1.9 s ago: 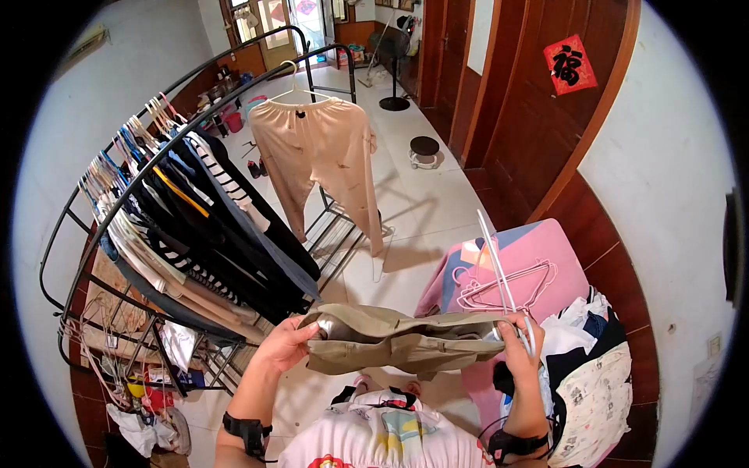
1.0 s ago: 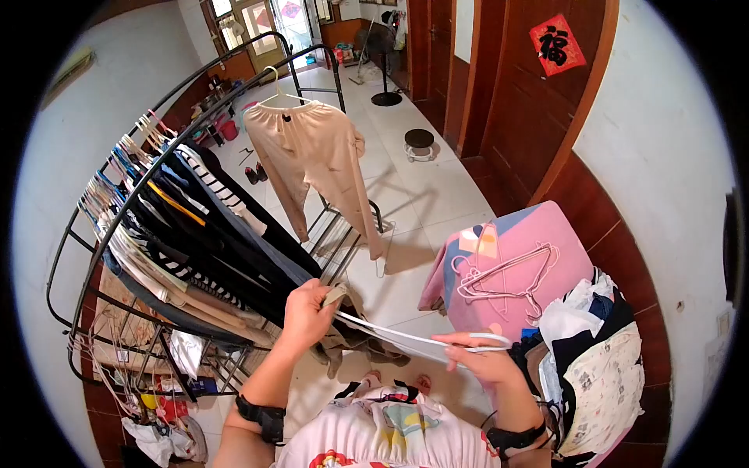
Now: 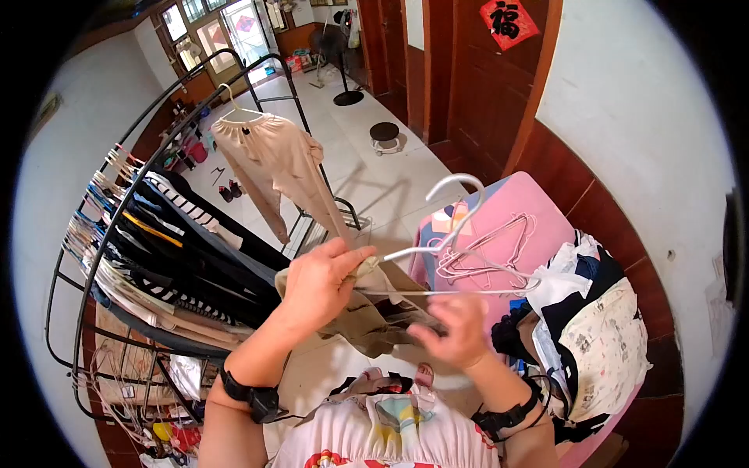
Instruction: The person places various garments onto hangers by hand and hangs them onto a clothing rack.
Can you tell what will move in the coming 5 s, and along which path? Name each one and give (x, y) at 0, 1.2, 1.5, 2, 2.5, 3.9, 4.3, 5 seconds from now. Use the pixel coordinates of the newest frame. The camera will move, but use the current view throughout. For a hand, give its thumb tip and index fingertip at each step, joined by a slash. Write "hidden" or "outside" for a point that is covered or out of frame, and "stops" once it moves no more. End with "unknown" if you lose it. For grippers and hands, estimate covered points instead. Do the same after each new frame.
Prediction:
khaki trousers: (372, 310) (391, 304) (386, 298) (382, 303) (379, 321) (361, 297) (365, 280) (312, 198)
white plastic hanger: (415, 260) (351, 263) (357, 288) (324, 274) (310, 275) (323, 245) (312, 204) (250, 117)
left hand: (346, 270)/(367, 244) (263, 284)/(275, 265) (274, 298)/(289, 281) (263, 286)/(261, 279) (268, 283)/(268, 275) (270, 258)/(263, 251) (270, 214)/(267, 210) (229, 131)/(228, 126)
right hand: (406, 334)/(424, 306) (489, 302)/(489, 295) (483, 310)/(483, 301) (450, 304)/(471, 260) (400, 307)/(421, 304) (398, 275)/(401, 268) (388, 218)/(390, 210) (292, 116)/(292, 111)

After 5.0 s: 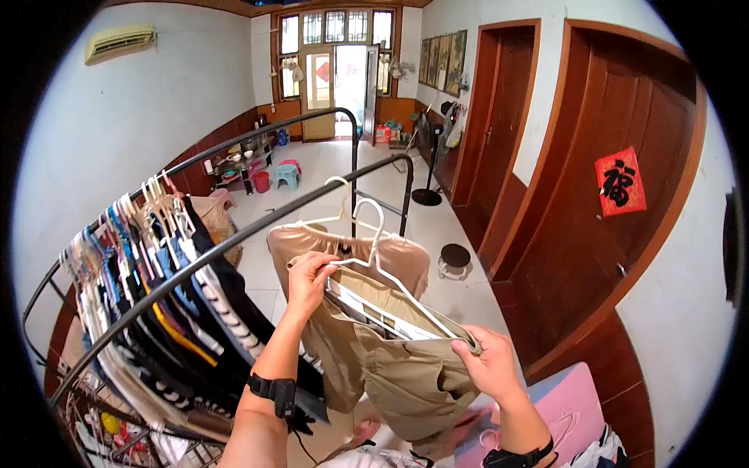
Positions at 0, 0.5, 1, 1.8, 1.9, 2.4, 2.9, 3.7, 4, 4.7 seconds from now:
khaki trousers: (398, 374) (379, 324) (391, 298) (405, 293) (403, 287) stops
white plastic hanger: (374, 269) (354, 239) (392, 217) (404, 213) (393, 214) stops
left hand: (332, 264)/(334, 256) (341, 238)/(323, 218) (394, 221)/(374, 188) (395, 228)/(385, 193) (399, 247)/(386, 215) outside outside (532, 467)/(540, 439) (533, 466)/(540, 450) (544, 458)/(543, 454)
right hand: (455, 341)/(456, 329) (398, 272)/(399, 264) (421, 246)/(423, 241) (439, 280)/(463, 255) (453, 334)/(471, 311) outside outside outside outside outside

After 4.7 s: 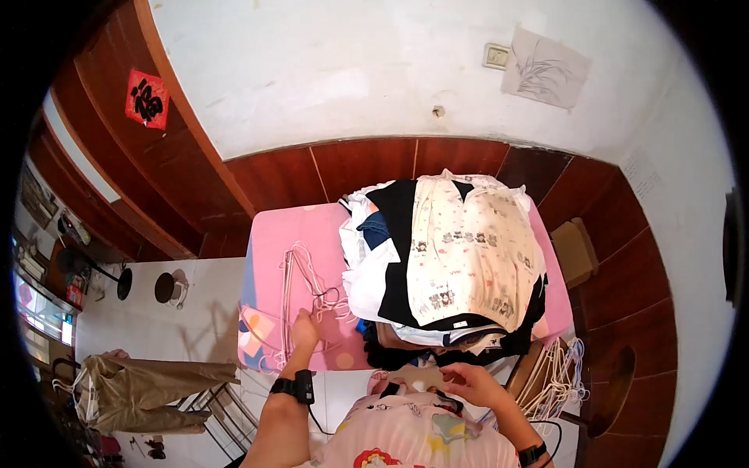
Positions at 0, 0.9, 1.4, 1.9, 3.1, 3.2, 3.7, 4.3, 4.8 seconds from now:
cream patterned pajama pants: (470, 249) (470, 249) (481, 256) (491, 256) (424, 399) (403, 416) outside outside outside
black wire hanger: (307, 298) (433, 349) (516, 366) (529, 322) (447, 351) (428, 369) (400, 373) (371, 377) (299, 370)
left hand: (310, 312)/(306, 311) (445, 368)/(447, 366) (437, 321)/(433, 308) (453, 311)/(448, 310) outside outside outside outside outside
right hand: (442, 385)/(441, 368) (466, 389)/(490, 346) (535, 373)/(532, 360) (531, 373)/(548, 352) (457, 442)/(453, 432) (430, 455)/(420, 444) outside/(347, 463) (365, 426)/(348, 419) (335, 458)/(306, 442)

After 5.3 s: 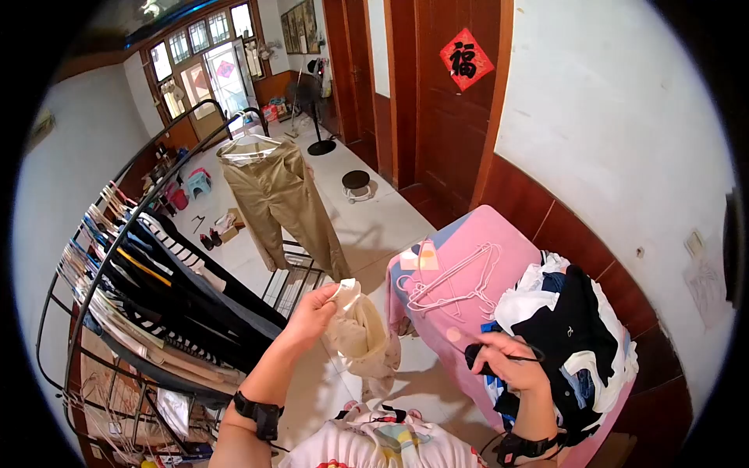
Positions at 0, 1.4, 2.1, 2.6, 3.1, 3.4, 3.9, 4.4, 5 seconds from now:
cream patterned pajama pants: (360, 337) (363, 337) (322, 318) (281, 278) (262, 291) (271, 249) (263, 190) (237, 159) (238, 158)
black wire hanger: (497, 349) (379, 275) (346, 260) (316, 256) (295, 253) (283, 222) (258, 182) (244, 141) (249, 145)
left hand: (340, 305)/(354, 288) (303, 277)/(307, 270) (285, 273)/(286, 271) (258, 288)/(252, 281) (259, 270)/(258, 269) (249, 240)/(248, 235) (235, 198)/(235, 195) (231, 157)/(231, 155) (230, 157)/(229, 159)
right hand: (482, 350)/(471, 332) (447, 339)/(448, 329) (414, 282)/(422, 268) (403, 290)/(400, 279) (347, 281)/(352, 280) (338, 235)/(339, 233) (310, 180)/(310, 179) (269, 141)/(270, 140) (272, 147)/(275, 146)

